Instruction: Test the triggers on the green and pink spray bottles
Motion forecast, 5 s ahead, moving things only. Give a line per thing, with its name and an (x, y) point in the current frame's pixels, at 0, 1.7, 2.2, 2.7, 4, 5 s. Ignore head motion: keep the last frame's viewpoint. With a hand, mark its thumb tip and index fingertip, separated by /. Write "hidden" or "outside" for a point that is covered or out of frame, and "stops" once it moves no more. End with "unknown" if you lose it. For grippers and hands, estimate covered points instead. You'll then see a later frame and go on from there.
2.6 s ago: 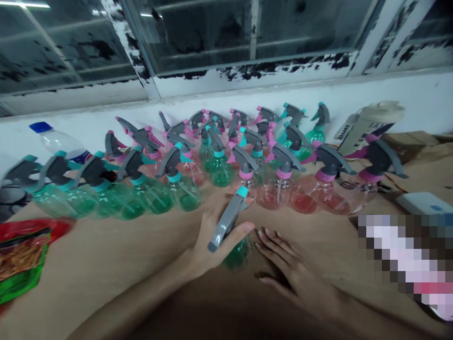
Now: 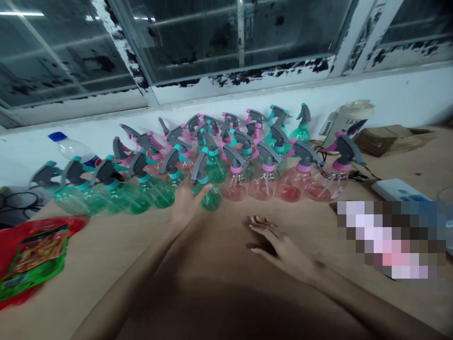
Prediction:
pink spray bottle: (236, 177) (228, 230) (232, 223) (226, 211) stops
left hand: (210, 184)/(203, 179) (230, 224)/(235, 201) (244, 206)/(245, 208) (233, 197)/(237, 189) (232, 204)/(236, 192) (230, 202)/(232, 198)
right hand: (257, 248)/(250, 224) (244, 264)/(253, 233) (259, 244)/(255, 217) (259, 242)/(255, 214) stops

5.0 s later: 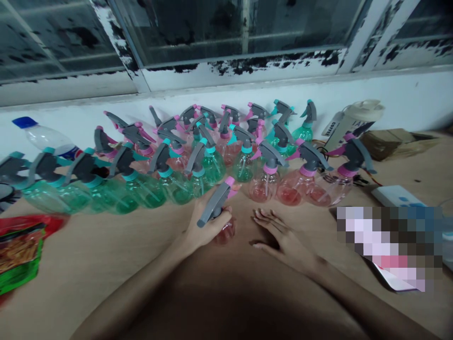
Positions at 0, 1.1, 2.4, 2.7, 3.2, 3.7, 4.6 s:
pink spray bottle: (222, 216) (221, 216) hidden (223, 214) (221, 224) (235, 192) (234, 179)
pink spray bottle: (267, 178) (267, 178) (267, 178) (267, 178) (267, 178) (267, 178) (271, 186)
right hand: (257, 245)/(253, 217) (258, 245)/(254, 218) (258, 246)/(253, 217) (258, 245)/(253, 217) (257, 245)/(252, 218) (284, 201)/(282, 191) (263, 191)/(276, 176)

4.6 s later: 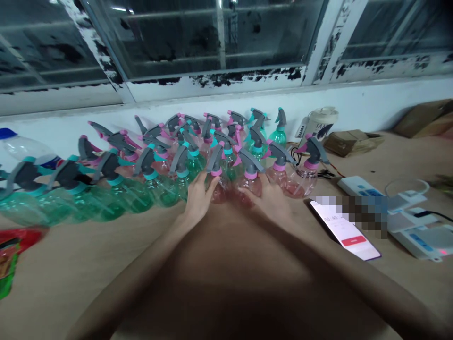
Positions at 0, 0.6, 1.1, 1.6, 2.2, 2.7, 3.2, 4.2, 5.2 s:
pink spray bottle: (250, 183) (236, 251) (208, 267) (207, 233) (206, 232) stops
left hand: (218, 178)/(216, 172) (243, 267)/(218, 208) (217, 254)/(228, 230) (213, 221)/(222, 213) (220, 213)/(220, 214) (214, 217)/(218, 218) (215, 213)/(217, 215) (215, 213)/(216, 214) (218, 214)/(219, 206)
right hand: (243, 188)/(254, 175) (225, 273)/(243, 233) (202, 308)/(214, 255) (248, 242)/(247, 212) (240, 228)/(234, 212) (240, 228)/(235, 213) (240, 228)/(235, 212) stops

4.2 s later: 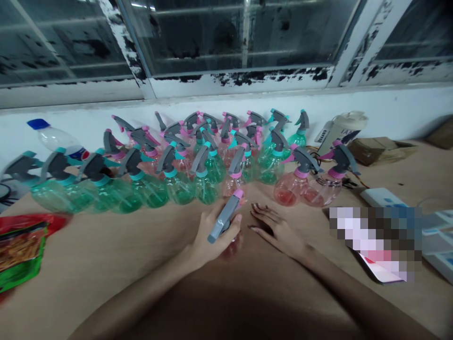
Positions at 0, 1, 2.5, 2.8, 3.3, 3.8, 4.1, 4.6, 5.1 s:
pink spray bottle: (229, 231) (229, 231) (229, 232) (231, 232) (231, 233) (258, 225) (262, 217) (263, 183) (265, 179)
left hand: (236, 215)/(237, 216) (239, 217)/(241, 208) (238, 218)/(236, 214) (242, 217)/(237, 213) (245, 217)/(242, 209) (274, 223)/(267, 192) (266, 227)/(255, 185) (226, 257)/(229, 242) (226, 255)/(229, 244)
right hand: (255, 230)/(251, 213) (256, 230)/(251, 212) (256, 230)/(251, 212) (256, 230)/(250, 212) (256, 231)/(251, 211) (245, 252)/(255, 218) (254, 230)/(263, 208) (259, 193)/(271, 179) (289, 191)/(292, 188)

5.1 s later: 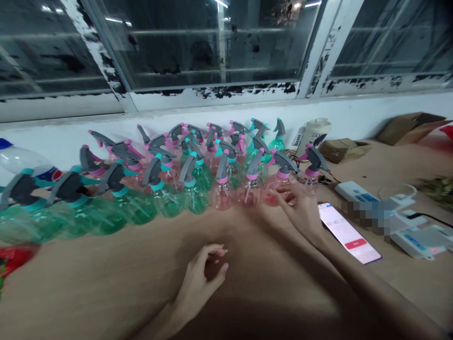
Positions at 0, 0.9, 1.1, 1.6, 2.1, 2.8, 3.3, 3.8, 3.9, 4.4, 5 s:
pink spray bottle: (279, 182) (292, 214) (280, 240) (233, 243) (231, 247) (221, 237) stops
left hand: (221, 264)/(224, 252) (258, 250)/(253, 223) (286, 251)/(264, 201) (235, 228)/(234, 210) (234, 237)/(238, 224) (222, 228)/(225, 225) (223, 228)/(229, 220) (228, 224)/(229, 213) (229, 222)/(229, 216) (229, 218)/(230, 222) (229, 220)/(225, 224)
right hand: (274, 193)/(277, 190) (276, 226)/(293, 206) (267, 260)/(279, 227) (244, 271)/(239, 232) (257, 229)/(252, 216) stops

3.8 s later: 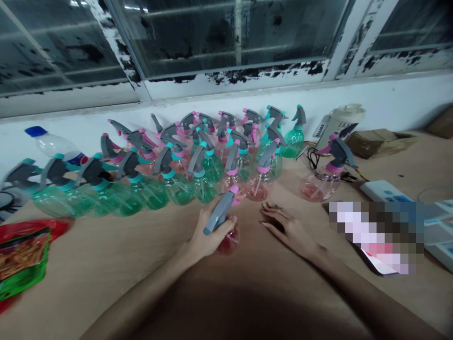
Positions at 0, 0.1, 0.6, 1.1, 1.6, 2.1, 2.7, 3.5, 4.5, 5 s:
pink spray bottle: (225, 227) (225, 227) (225, 228) (225, 226) (225, 227) (226, 226) (225, 226) (226, 225) (248, 226) (289, 216)
left hand: (234, 216)/(236, 205) (235, 215)/(235, 208) (235, 211)/(236, 215) (235, 212)/(231, 216) (236, 210)/(237, 212) (237, 210)/(236, 208) (236, 208)/(233, 213) (237, 209)/(236, 208) (266, 222)/(256, 200) (290, 243)/(273, 194)
right hand: (267, 225)/(261, 213) (267, 225)/(261, 213) (266, 225)/(260, 213) (267, 225)/(261, 213) (267, 224)/(261, 213) (267, 225)/(260, 214) (267, 225)/(261, 214) (266, 225)/(261, 214) (242, 257)/(246, 220) (286, 232)/(289, 209)

